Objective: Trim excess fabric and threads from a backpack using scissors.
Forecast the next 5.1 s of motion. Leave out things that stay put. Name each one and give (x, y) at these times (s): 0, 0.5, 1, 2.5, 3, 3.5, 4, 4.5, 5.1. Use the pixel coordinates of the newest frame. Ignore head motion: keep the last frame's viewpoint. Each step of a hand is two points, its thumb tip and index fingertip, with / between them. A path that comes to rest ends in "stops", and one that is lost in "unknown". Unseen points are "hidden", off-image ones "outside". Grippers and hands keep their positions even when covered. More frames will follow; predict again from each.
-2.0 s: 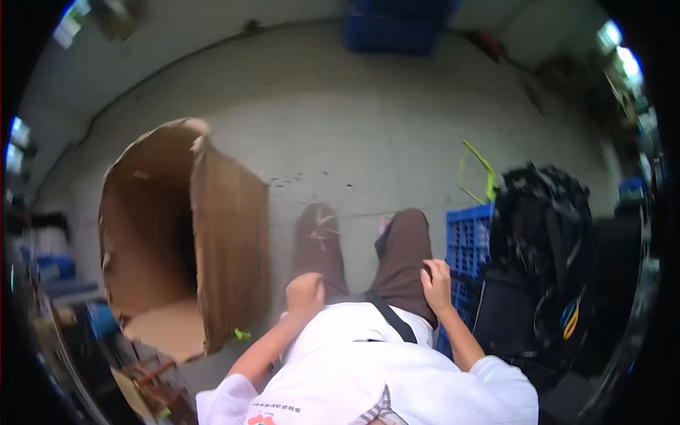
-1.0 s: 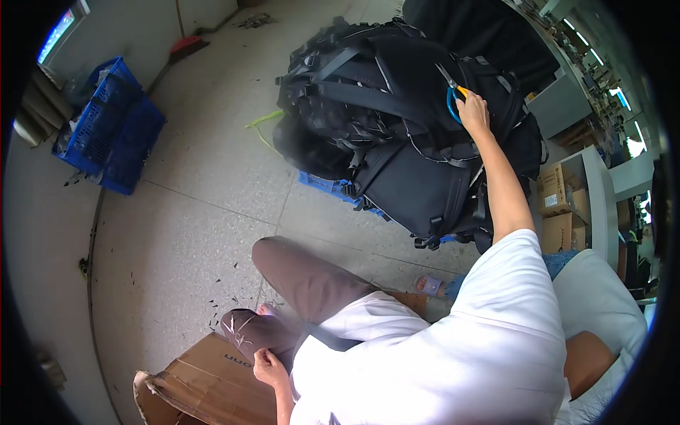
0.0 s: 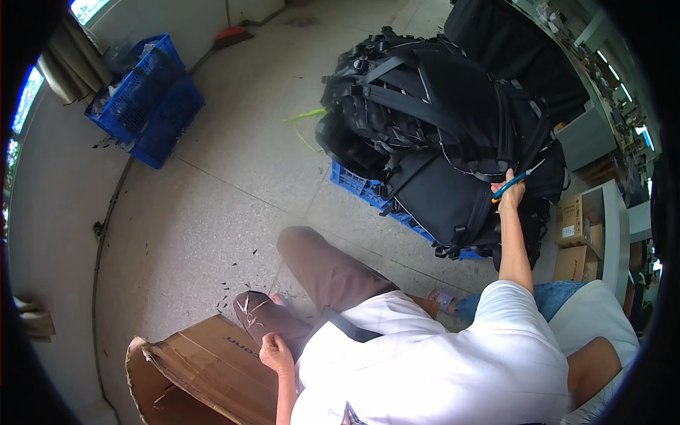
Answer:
scissors with blue and yellow handles: (515, 181) (505, 155) (590, 48) outside (217, 343) (279, 273) (216, 386) (256, 342) (240, 342)
black backpack panel with straps: (457, 108) (436, 95) (503, 110) (276, 295) (284, 297) (277, 302) (233, 329) (264, 331) (264, 333)
left hand: (275, 336)/(275, 337) (277, 335)/(278, 335) (278, 325)/(277, 324) (232, 286)/(224, 279) (213, 304)/(198, 287) (201, 336)/(193, 319) (148, 338)/(141, 323) (168, 342)/(159, 331) (167, 353)/(155, 342)
right hand: (508, 168)/(507, 174) (499, 139)/(502, 143) (554, 58)/(542, 21) (307, 241)/(290, 206) (288, 267)/(264, 228) (281, 269)/(266, 231) (297, 296)/(294, 263) (322, 307)/(311, 270) (314, 315)/(293, 276)

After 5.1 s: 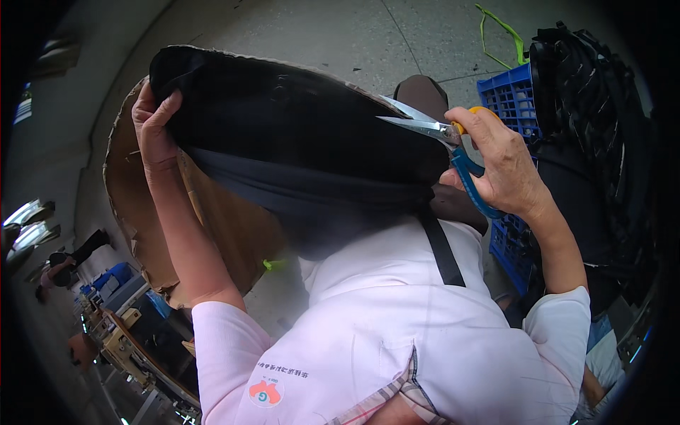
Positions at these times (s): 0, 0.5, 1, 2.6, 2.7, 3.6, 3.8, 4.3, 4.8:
scissors with blue and yellow handles: (455, 140) (447, 138) (451, 146) (388, 136) (384, 141) (336, 130) (333, 129) (315, 129) (308, 134)
black backpack panel with straps: (303, 143) (295, 149) (300, 158) (281, 174) (281, 177) (270, 188) (266, 190) (260, 197) (256, 203)
left hand: (177, 90)/(173, 68) (170, 105)/(165, 79) (172, 113)/(163, 86) (159, 141)/(143, 111) (160, 146)/(145, 116) (156, 153)/(144, 119) (155, 157)/(142, 120) (162, 158)/(142, 118) (163, 156)/(144, 116)
right hand: (436, 181)/(451, 118) (430, 179)/(447, 117) (432, 184)/(451, 130) (374, 186)/(381, 113) (371, 185)/(382, 131) (326, 188)/(344, 117) (321, 186)/(338, 115) (298, 191)/(317, 111) (292, 188)/(299, 105)

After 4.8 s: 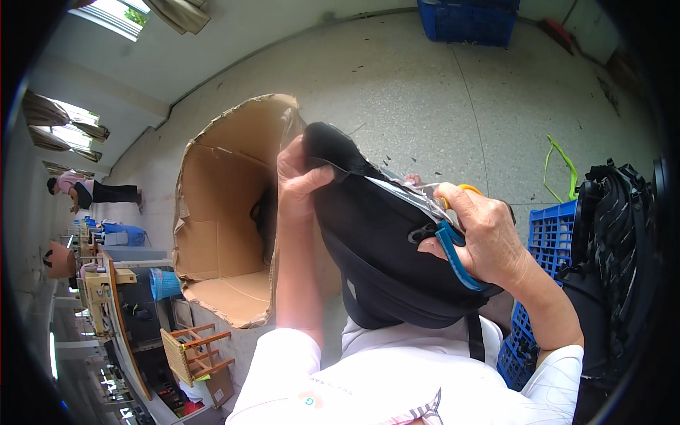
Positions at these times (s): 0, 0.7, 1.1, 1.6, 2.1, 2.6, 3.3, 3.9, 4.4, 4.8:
scissors with blue and yellow handles: (443, 217) (447, 217) (465, 185) (453, 185) (476, 177) (498, 162) (567, 152) (571, 197) (572, 217) (540, 247)
black backpack panel with straps: (388, 246) (393, 249) (403, 244) (411, 243) (422, 248) (431, 251) (425, 216) (480, 109) (470, 197) (451, 237)
left hand: (332, 176)/(329, 137) (345, 174)/(340, 137) (351, 174)/(344, 134) (367, 178)/(362, 142) (392, 181)/(389, 151) (415, 190)/(413, 155) (346, 141)/(328, 107) (376, 223)/(387, 204) (325, 204)/(323, 199) (453, 167)/(457, 124)
right hand: (419, 247)/(442, 196) (422, 247)/(446, 200) (448, 224)/(457, 184) (433, 228)/(451, 189) (457, 220)/(469, 182) (482, 231)/(487, 146) (546, 175)/(541, 146) (559, 197)/(557, 174) (535, 229)/(561, 178) (500, 262)/(527, 205)

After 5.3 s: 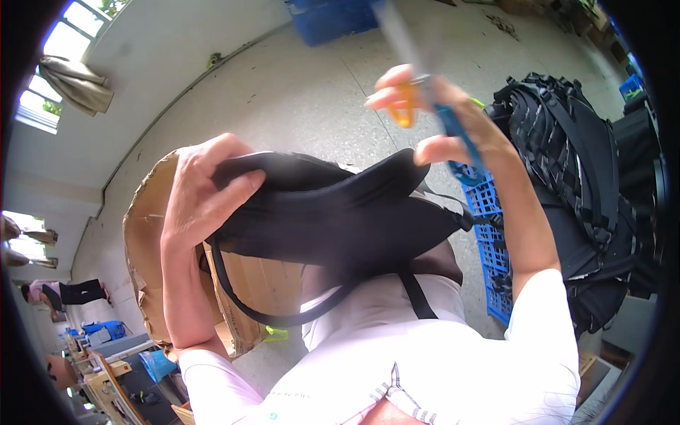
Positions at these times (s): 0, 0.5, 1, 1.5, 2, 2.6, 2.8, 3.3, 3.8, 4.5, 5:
scissors with blue and yellow handles: (430, 98) (439, 224) (491, 177) (375, 156) (364, 157) (352, 160) (350, 166) (320, 142) (317, 140) (315, 143) (461, 39)
black backpack panel with straps: (335, 218) (311, 197) (318, 200) (309, 207) (294, 209) (285, 209) (288, 211) (284, 206) (280, 207) (276, 209) (131, 272)
left hand: (258, 182)/(248, 174) (213, 156)/(212, 158) (203, 170)/(198, 161) (205, 184)/(199, 175) (203, 185)/(198, 175) (204, 186)/(198, 177) (207, 183)/(202, 175) (228, 173)/(221, 166) unknown
right hand: (404, 151)/(389, 98) (418, 246)/(423, 207) (471, 196)/(474, 151) (378, 196)/(361, 139) (364, 192)/(353, 147) (350, 186)/(344, 149) (346, 188)/(345, 155) (322, 182)/(312, 133) (320, 180)/(307, 133) (316, 174)/(300, 133) (444, 51)/(436, 31)

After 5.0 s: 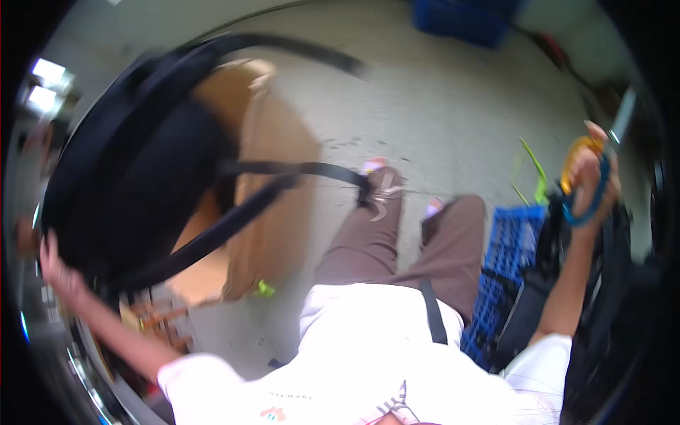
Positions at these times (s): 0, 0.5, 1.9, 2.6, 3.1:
scissors with blue and yellow handles: (603, 154) (585, 341) (568, 353) (573, 334) (571, 320)
left hand: (52, 238)/(50, 230) (212, 152)/(204, 136) (496, 252)/(496, 252) (415, 228)/(418, 224) (402, 229)/(403, 225)
right hand: (590, 155)/(588, 127) (582, 325)/(591, 333) (573, 342)/(572, 346) (583, 327)/(576, 328) (582, 314)/(573, 318)

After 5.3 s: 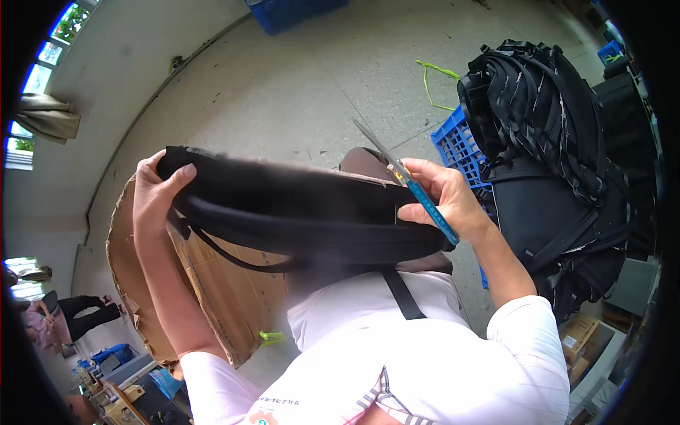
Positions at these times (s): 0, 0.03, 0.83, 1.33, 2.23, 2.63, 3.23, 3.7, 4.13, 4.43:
scissors with blue and yellow handles: (408, 181) (412, 182) (437, 198) (427, 205) (391, 209) (370, 206) (346, 205) (328, 204) (331, 202) (330, 196)
black backpack panel with straps: (308, 212) (309, 211) (305, 220) (300, 229) (296, 242) (291, 242) (278, 249) (270, 251) (270, 249) (261, 247)
left hand: (187, 166)/(171, 147) (189, 164)/(175, 148) (188, 160)/(183, 155) (188, 171)/(181, 162) (191, 187)/(175, 173) (189, 194)/(186, 179) (192, 209)/(186, 194) (193, 214)/(191, 202) (200, 212)/(194, 207) (203, 216)/(196, 208)
right hand: (398, 221)/(394, 169) (405, 222)/(399, 170) (440, 257)/(429, 187) (422, 253)/(424, 195) (384, 250)/(392, 195) (366, 245)/(377, 191) (343, 242)/(351, 192) (327, 237)/(328, 184) (329, 233)/(328, 181) (331, 230)/(329, 182)

